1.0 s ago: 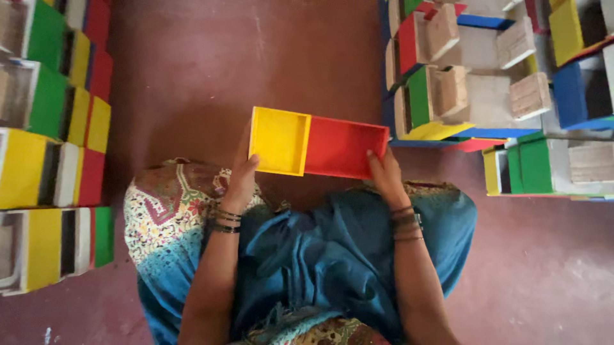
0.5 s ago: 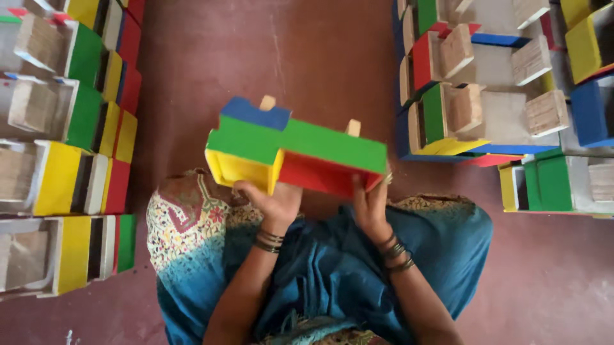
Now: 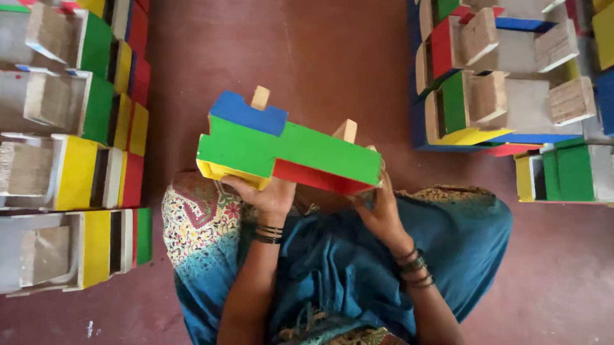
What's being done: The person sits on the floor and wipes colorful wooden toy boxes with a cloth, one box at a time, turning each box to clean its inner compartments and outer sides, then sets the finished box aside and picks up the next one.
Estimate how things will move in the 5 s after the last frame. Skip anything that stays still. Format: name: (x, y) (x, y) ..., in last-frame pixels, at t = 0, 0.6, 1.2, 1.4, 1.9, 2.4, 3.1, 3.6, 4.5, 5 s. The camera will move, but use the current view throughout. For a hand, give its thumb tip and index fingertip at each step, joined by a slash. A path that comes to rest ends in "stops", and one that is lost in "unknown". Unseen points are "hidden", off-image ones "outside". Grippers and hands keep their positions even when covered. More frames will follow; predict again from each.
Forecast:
multicolored wooden toy truck: (288, 149) (300, 159) (321, 166) (321, 165) (303, 158) (297, 165) (294, 175) (297, 185) (308, 191) (297, 169)
beige wiping cloth: (378, 165) (429, 176) (376, 176) (338, 172) (361, 155) (409, 170) (382, 186) (430, 161) (428, 168) (427, 172)
left hand: (223, 179)/(252, 135) (233, 173)/(266, 145) (284, 172)/(307, 160) (285, 173)/(308, 157) (247, 174)/(277, 147) (242, 171)/(267, 152) (272, 172)/(284, 160) (263, 173)/(280, 159) (291, 176)/(315, 169) (258, 165)/(286, 150)
right hand: (354, 194)/(371, 163) (440, 189)/(452, 167) (346, 200)/(349, 183) (303, 205)/(303, 189) (354, 184)/(345, 166) (415, 187)/(418, 171) (403, 195)/(395, 189) (463, 156)/(453, 149) (349, 193)/(339, 170) (446, 181)/(443, 167)

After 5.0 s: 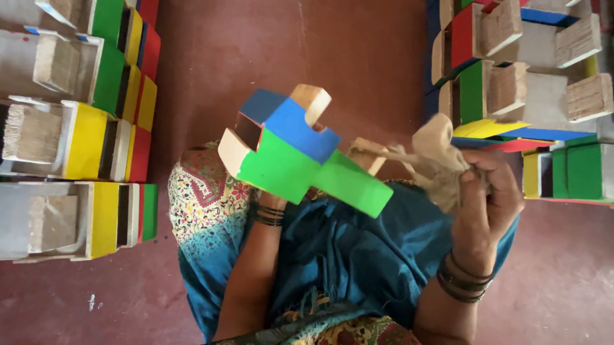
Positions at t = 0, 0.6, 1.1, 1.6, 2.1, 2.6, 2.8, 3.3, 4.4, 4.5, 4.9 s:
multicolored wooden toy truck: (302, 155) (360, 142) (361, 140) (343, 143) (342, 157) (356, 141) (321, 140) (284, 125) (342, 114) (348, 111) (305, 138)
beige wiping cloth: (436, 163) (434, 168) (432, 171) (388, 154) (377, 124) (442, 128) (377, 147) (392, 187) hidden hidden (394, 173)
left hand: (263, 149)/(292, 135) (346, 186)/(340, 149) (337, 166)/(298, 126) (326, 167)/(298, 143) (335, 172)/(312, 152) (330, 163)/(298, 135) (311, 162)/(280, 143) (277, 144)/(276, 132) (286, 139)/(293, 124) (291, 145)/(307, 129) (277, 155)/(301, 140)
right hand: (455, 173)/(453, 159) (365, 182)/(379, 159) (441, 166)/(443, 150) (396, 173)/(391, 155) (382, 150)/(362, 127) (454, 133)/(454, 113) (379, 165)/(378, 136) (403, 180)/(397, 159) (367, 211)/(383, 153) (366, 210)/(403, 156) (330, 212)/(348, 181)

